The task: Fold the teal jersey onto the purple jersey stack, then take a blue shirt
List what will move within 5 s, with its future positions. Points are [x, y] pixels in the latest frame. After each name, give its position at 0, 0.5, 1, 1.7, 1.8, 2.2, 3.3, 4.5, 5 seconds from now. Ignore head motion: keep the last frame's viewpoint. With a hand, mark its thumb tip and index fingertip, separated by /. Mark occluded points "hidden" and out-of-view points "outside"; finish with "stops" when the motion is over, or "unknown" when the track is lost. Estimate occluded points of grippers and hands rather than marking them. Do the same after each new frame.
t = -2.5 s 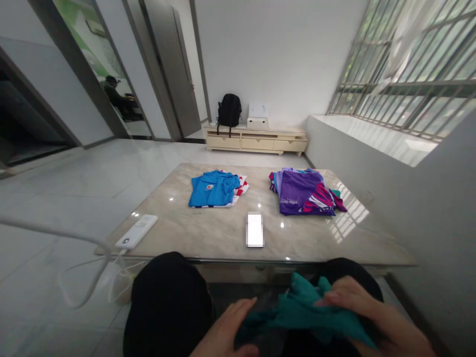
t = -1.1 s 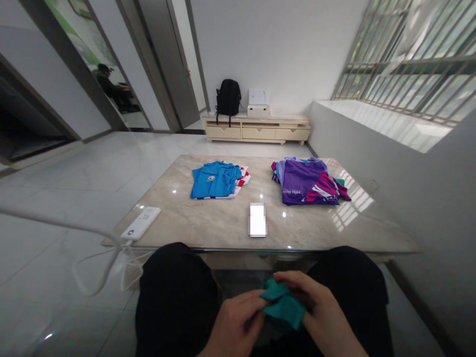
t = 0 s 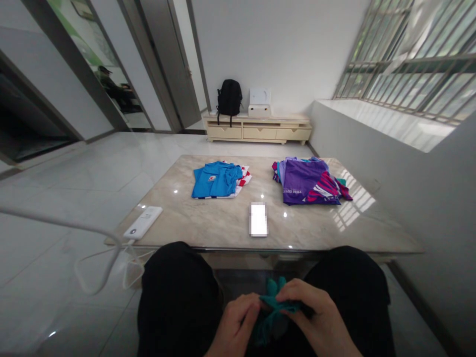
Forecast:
teal jersey: [273, 307] [278, 306] [278, 292] [274, 285] [274, 287] [277, 299] [273, 318] [276, 315] [273, 309]
left hand: [261, 305]/[269, 320] [257, 309]/[275, 302] [257, 306]/[259, 307] [257, 281]/[259, 278] [260, 293]/[262, 284] [243, 296]/[248, 281] [274, 302]/[276, 299] [274, 314]/[276, 315] [264, 300]/[265, 305]
right hand: [280, 307]/[276, 306] [287, 296]/[281, 301] [297, 275]/[292, 275] [301, 269]/[296, 268] [299, 270]/[294, 270] [302, 262]/[299, 261] [273, 294]/[279, 294] [276, 296]/[278, 300] [281, 285]/[278, 291]

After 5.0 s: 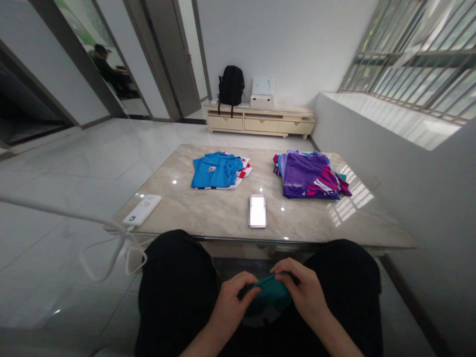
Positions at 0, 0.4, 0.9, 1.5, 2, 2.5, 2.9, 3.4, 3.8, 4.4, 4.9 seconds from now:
teal jersey: [269, 295] [266, 285] [267, 275] [265, 287] [267, 306] [269, 307] [256, 298] [238, 290] [235, 293] [229, 277] [227, 305]
left hand: [261, 287]/[261, 291] [254, 288]/[256, 270] [247, 267]/[252, 264] [247, 282]/[254, 269] [259, 271]/[271, 268] [274, 279]/[277, 284] [259, 280]/[264, 288] [200, 287]/[209, 284] [164, 276]/[168, 266] [161, 270]/[164, 262] [175, 303]/[174, 295]
right hand: [278, 273]/[275, 278] [279, 272]/[274, 273] [283, 250]/[282, 249] [286, 257]/[279, 254] [269, 274]/[260, 271] [272, 274]/[268, 257] [255, 317]/[253, 290] [283, 283]/[281, 283] [301, 319]/[308, 322] [302, 276]/[300, 271] [287, 273]/[255, 278]

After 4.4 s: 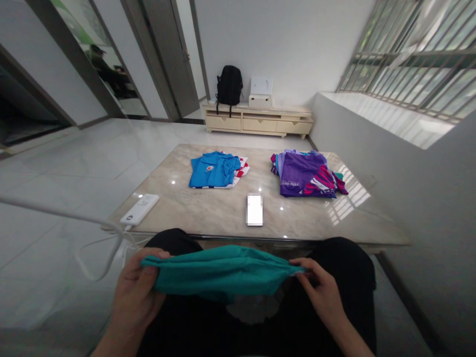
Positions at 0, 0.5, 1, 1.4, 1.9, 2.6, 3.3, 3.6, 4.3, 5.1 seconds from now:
teal jersey: [225, 273] [222, 300] [241, 277] [274, 272] [304, 265] [336, 163] [310, 187] [308, 191] [306, 196] [311, 201]
left hand: [157, 266]/[160, 258] [169, 296]/[170, 290] [170, 298]/[172, 291] [182, 269]/[182, 260] [196, 242]/[201, 240] [265, 135]/[265, 139] [285, 181]/[285, 179] [304, 253]/[309, 239] [302, 245]/[307, 239] [305, 247]/[303, 244]
right hand: [297, 272]/[295, 268] [282, 269]/[251, 275] [293, 265]/[290, 252] [338, 266]/[339, 255] [372, 249]/[371, 238] [368, 140]/[363, 142] [328, 178]/[327, 179] [332, 215]/[336, 223] [329, 238]/[330, 241] [352, 242]/[357, 235]

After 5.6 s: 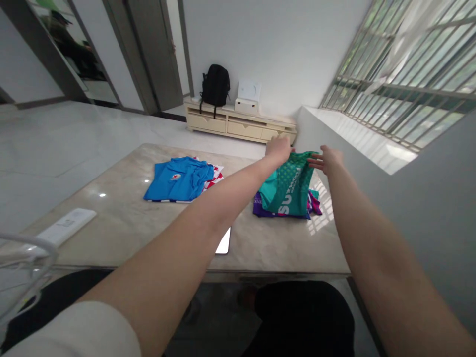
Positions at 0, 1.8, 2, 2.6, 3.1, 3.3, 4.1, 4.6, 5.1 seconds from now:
teal jersey: [288, 186] [279, 192] stops
blue shirt: [177, 180] [177, 180] [177, 180] [177, 180] [180, 179] [179, 178] [175, 181] [172, 216] [166, 242]
left hand: [294, 147]/[291, 143] [189, 208]/[186, 196] [189, 208]/[185, 196] [187, 206]/[183, 195] [180, 205]/[176, 192] [174, 204]/[170, 190] [166, 205]/[163, 196] [181, 249]/[184, 254] [172, 281]/[180, 241]
right hand: [320, 146]/[319, 146] [300, 222]/[305, 217] [300, 223]/[302, 219] [295, 224]/[296, 219] stops

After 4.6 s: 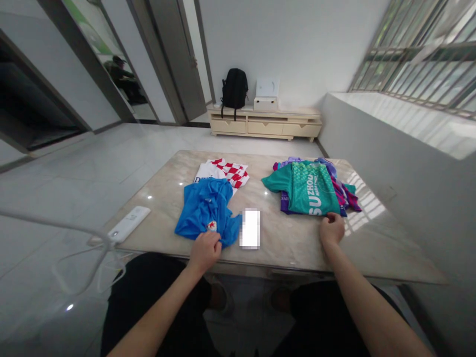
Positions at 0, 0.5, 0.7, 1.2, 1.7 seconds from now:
blue shirt: [207, 211] [203, 233] [202, 230] [213, 280] [238, 354]
left hand: [217, 241]/[220, 245] [211, 269]/[215, 234] [204, 261]/[217, 232] [202, 308]/[217, 290] [234, 341]/[241, 326]
right hand: [328, 219]/[327, 215] [330, 221]/[329, 214] [328, 220]/[325, 214] [256, 271]/[251, 252] [243, 343]/[227, 319]

